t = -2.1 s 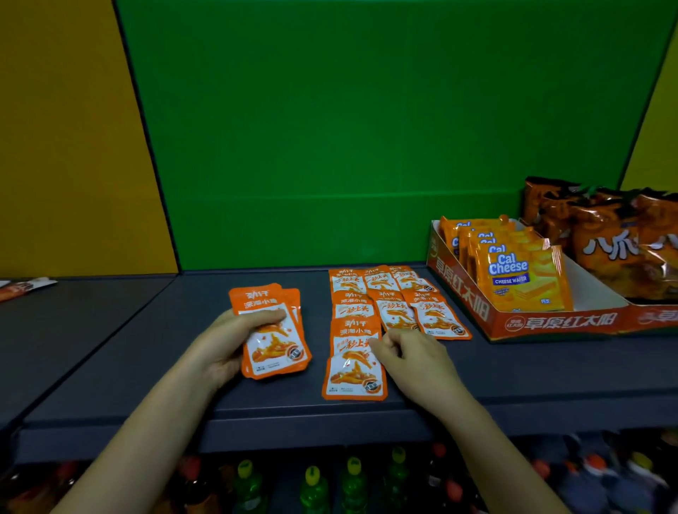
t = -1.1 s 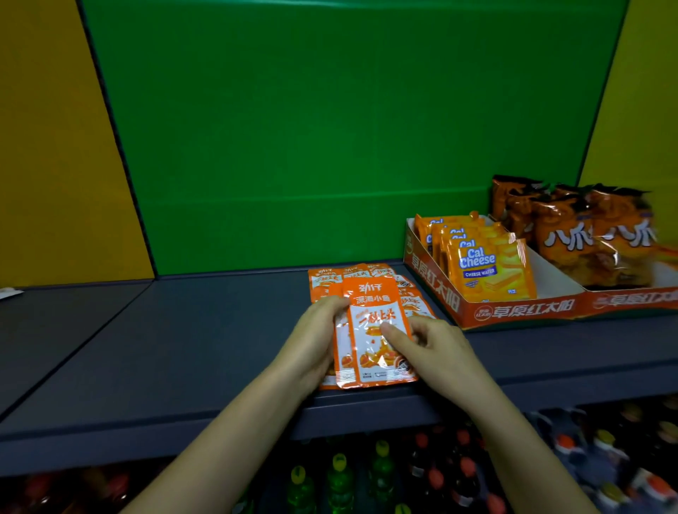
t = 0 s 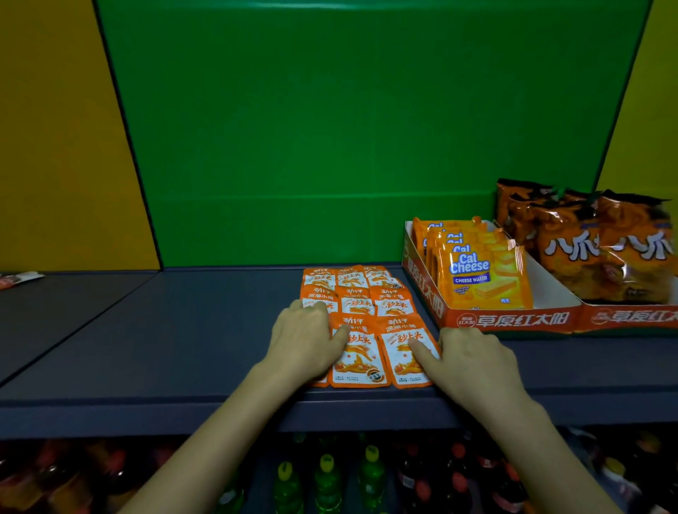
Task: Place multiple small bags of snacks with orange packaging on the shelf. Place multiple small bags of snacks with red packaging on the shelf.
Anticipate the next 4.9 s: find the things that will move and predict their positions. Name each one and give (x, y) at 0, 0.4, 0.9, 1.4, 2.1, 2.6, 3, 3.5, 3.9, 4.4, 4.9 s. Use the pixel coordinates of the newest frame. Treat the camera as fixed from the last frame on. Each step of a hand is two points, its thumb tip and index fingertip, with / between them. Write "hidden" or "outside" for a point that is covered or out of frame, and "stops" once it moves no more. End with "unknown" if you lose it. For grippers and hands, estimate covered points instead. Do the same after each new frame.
orange snack packet: (409, 352) (347, 358) stops
orange snack packet: (357, 352) (307, 348) stops
red and white snack packet: hidden outside outside outside outside outside (5, 281) (13, 276) outside outside outside
left hand: (349, 313)/(324, 318) (288, 310)/(276, 309) outside outside outside outside outside outside outside outside outside
right hand: (409, 331)/(439, 349) (357, 313)/(374, 314) (40, 373)/(55, 354) outside outside outside/(22, 277) outside/(22, 274) outside/(17, 273) outside outside outside

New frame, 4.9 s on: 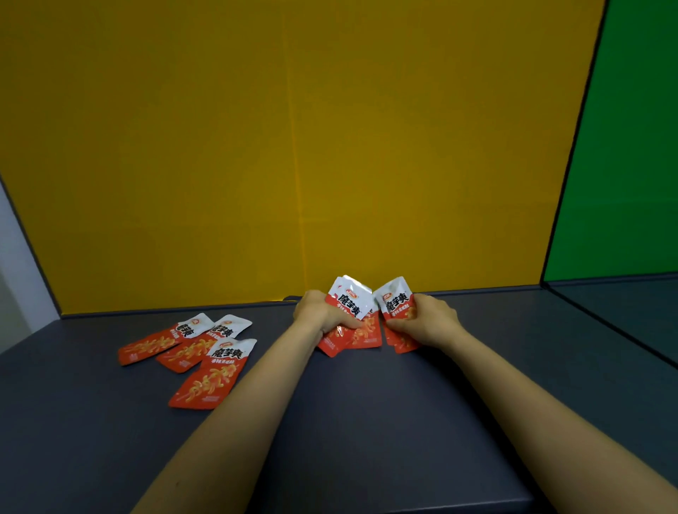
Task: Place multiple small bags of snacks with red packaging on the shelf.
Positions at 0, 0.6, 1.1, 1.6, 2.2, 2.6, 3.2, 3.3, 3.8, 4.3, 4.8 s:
red and white snack packet: (399, 312) (403, 312) (575, 358) outside outside outside (664, 296) (665, 296) outside outside outside
red and white snack packet: (388, 316) (393, 302) (529, 335) outside outside outside (634, 288) (638, 287) (661, 288) (667, 286) outside
red and white snack packet: (344, 317) (356, 320) (393, 329) outside outside outside (628, 287) (633, 285) (658, 288) (669, 291) (671, 296)
red and white snack packet: (339, 311) (346, 312) (390, 324) outside outside outside (633, 279) (638, 278) (663, 282) (672, 284) (669, 290)
red and white snack packet: (347, 307) (359, 311) (404, 319) outside outside outside (639, 274) (644, 272) (670, 272) (677, 272) (675, 284)
red and white snack packet: (366, 327) (375, 331) (414, 333) outside outside (655, 271) (606, 283) (611, 281) (633, 282) (641, 285) (636, 292)
left hand: (367, 325)/(348, 314) (383, 329)/(367, 311) (419, 320)/(411, 317) outside outside outside/(675, 255) (631, 275)/(618, 272) (633, 273)/(625, 271) (659, 271)/(643, 268) (665, 271)/(645, 268) (645, 268)/(640, 275)
right hand: (385, 316)/(400, 308) (388, 316)/(404, 305) (539, 351)/(535, 339) outside outside outside (642, 289)/(650, 275) (638, 288)/(647, 276) (670, 270)/(663, 292) outside (671, 271)/outside

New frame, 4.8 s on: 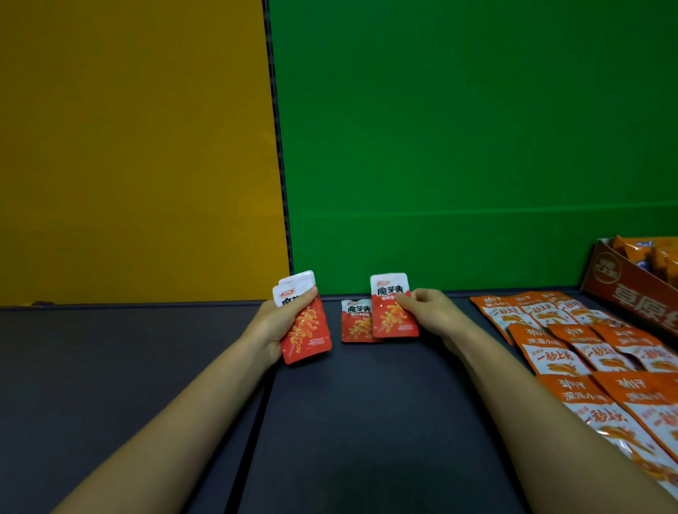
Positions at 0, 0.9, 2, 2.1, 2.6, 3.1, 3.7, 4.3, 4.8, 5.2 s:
red and white snack packet: (393, 306) (398, 322) hidden hidden (399, 318) stops
red and white snack packet: (303, 322) (306, 324) (358, 312) (371, 304) (437, 312) (438, 323) stops
red and white snack packet: (300, 316) (304, 319) (326, 316) (326, 311) (317, 314) (320, 312) (353, 328) (365, 366) (363, 380) (369, 394)
red and white snack packet: (305, 309) (307, 312) (322, 307) (320, 306) (312, 308) (315, 307) (339, 314) (291, 296) (307, 300) (360, 330)
red and white snack packet: (305, 315) (308, 317) (325, 321) (323, 322) (314, 322) (317, 321) (339, 337) (283, 328) (296, 333) (348, 355)
left hand: (320, 289)/(315, 297) (319, 289)/(317, 303) (328, 293)/(335, 292) (327, 293)/(333, 292) (319, 292)/(320, 292) (323, 292)/(324, 296) (359, 304)/(360, 307) (279, 283)/(286, 285) (293, 284)/(302, 290) (350, 306)/(354, 312)
right hand: (391, 292)/(399, 308) (402, 291)/(417, 298) (355, 303)/(361, 308) (376, 293)/(381, 296) (446, 300)/(450, 308) (457, 304)/(471, 305) (353, 307)/(379, 331) (363, 341)/(393, 361) (369, 341)/(407, 363) (371, 312)/(391, 345)

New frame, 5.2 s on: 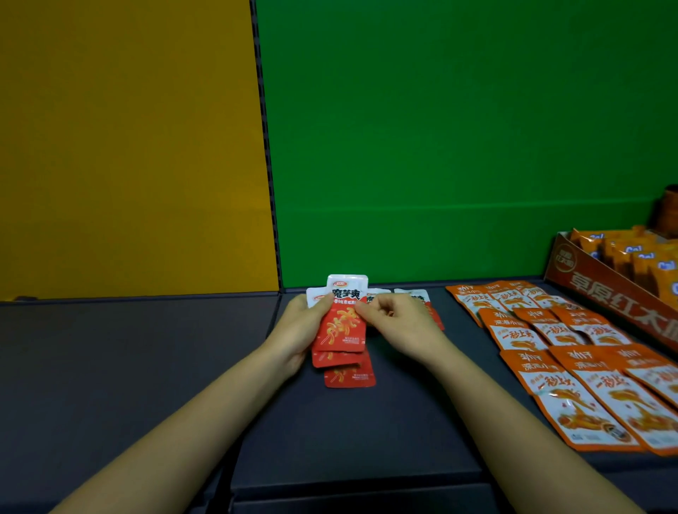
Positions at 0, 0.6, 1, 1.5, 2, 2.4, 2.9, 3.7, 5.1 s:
red and white snack packet: (343, 314) (429, 321) (436, 344) (432, 352) stops
red and white snack packet: (333, 337) (365, 327) (378, 343) (385, 354) stops
left hand: (334, 292)/(338, 299) (350, 299)/(355, 303) (370, 312)/(357, 304) (380, 318)/(367, 299) (342, 305)/(340, 304) (184, 375)/(174, 375) outside outside outside
right hand: (354, 297)/(372, 326) (438, 305)/(440, 328) (449, 320)/(456, 350) (451, 326)/(457, 345) (437, 322)/(437, 318) (258, 363)/(245, 343) outside outside outside

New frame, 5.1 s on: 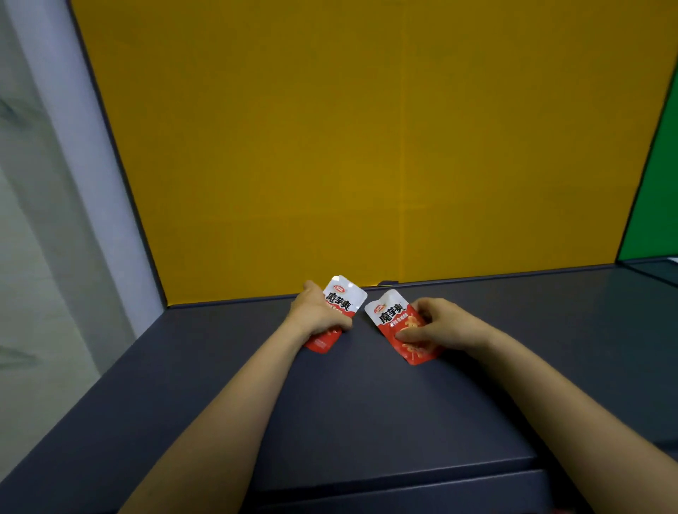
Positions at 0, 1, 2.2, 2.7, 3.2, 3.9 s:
red and white snack packet: (403, 326) outside outside outside stops
red and white snack packet: (335, 313) (644, 331) outside outside outside outside
red and white snack packet: (338, 316) (671, 338) outside outside outside outside
left hand: (352, 325)/(321, 298) (672, 323)/(670, 313) outside outside outside outside
right hand: (393, 335)/(404, 323) outside outside outside outside outside

